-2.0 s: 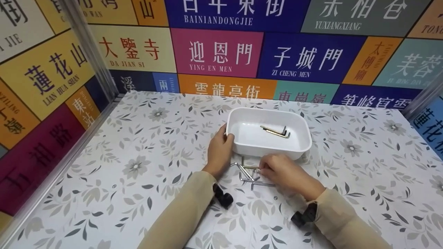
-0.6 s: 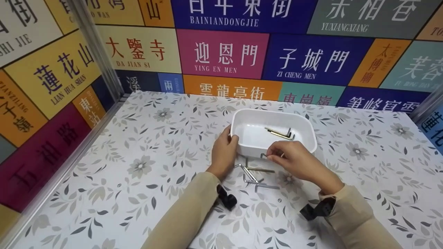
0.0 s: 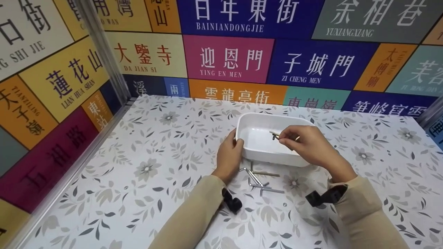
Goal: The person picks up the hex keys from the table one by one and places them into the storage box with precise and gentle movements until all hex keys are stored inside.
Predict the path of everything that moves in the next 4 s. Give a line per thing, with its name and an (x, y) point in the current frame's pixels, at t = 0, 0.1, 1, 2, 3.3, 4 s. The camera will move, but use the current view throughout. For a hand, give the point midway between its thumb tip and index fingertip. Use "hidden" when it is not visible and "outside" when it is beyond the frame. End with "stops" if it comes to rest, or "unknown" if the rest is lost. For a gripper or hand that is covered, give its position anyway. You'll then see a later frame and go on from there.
small silver hex key: (278, 138) (278, 135) (275, 124) (276, 139) (276, 139) (282, 139)
right hand: (284, 138) (283, 135) (281, 124) (281, 137) (284, 138) (279, 132)

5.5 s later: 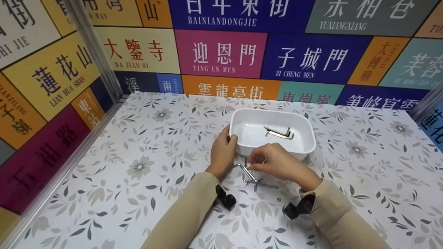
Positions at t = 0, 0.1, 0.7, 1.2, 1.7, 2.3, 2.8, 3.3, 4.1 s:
right hand: (254, 164) (254, 167) (255, 171) (257, 171) (264, 171) (261, 172) (261, 171) stops

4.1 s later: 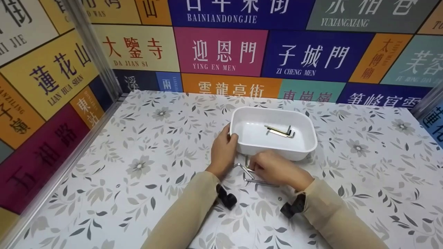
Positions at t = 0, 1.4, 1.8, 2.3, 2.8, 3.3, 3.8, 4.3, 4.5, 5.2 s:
silver hex key: (249, 171) (249, 171) (249, 172) (249, 172) (250, 168) (250, 165) (260, 149) (269, 136) (272, 133) (274, 129)
right hand: (260, 168) (258, 167) (258, 167) (258, 167) (259, 164) (258, 160) (264, 148) (273, 136) (275, 133) (280, 127)

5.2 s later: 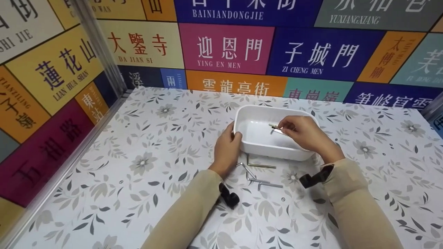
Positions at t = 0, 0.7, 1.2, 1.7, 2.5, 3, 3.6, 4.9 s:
right hand: (285, 126) (286, 129) (284, 131) (285, 132) (286, 129) (281, 123) (272, 133) (257, 164)

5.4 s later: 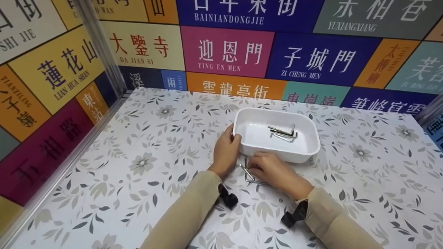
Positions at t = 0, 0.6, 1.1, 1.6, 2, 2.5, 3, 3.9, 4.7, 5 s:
brass-colored hex key: (249, 166) (250, 165) (250, 161) (257, 151) (271, 137) (281, 132) (279, 134) (277, 139) stops
right hand: (252, 167) (254, 167) (254, 159) (260, 151) (273, 136) (283, 131) (279, 132) (280, 139) stops

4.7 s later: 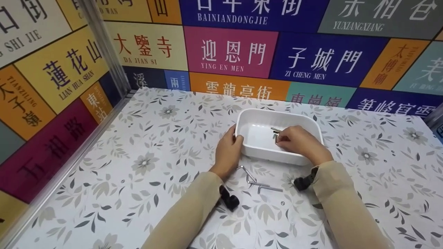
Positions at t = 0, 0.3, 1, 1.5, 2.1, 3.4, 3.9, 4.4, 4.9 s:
right hand: (283, 142) (284, 140) (283, 132) (279, 131) (276, 157) (270, 181) (269, 184) (269, 180) (271, 178)

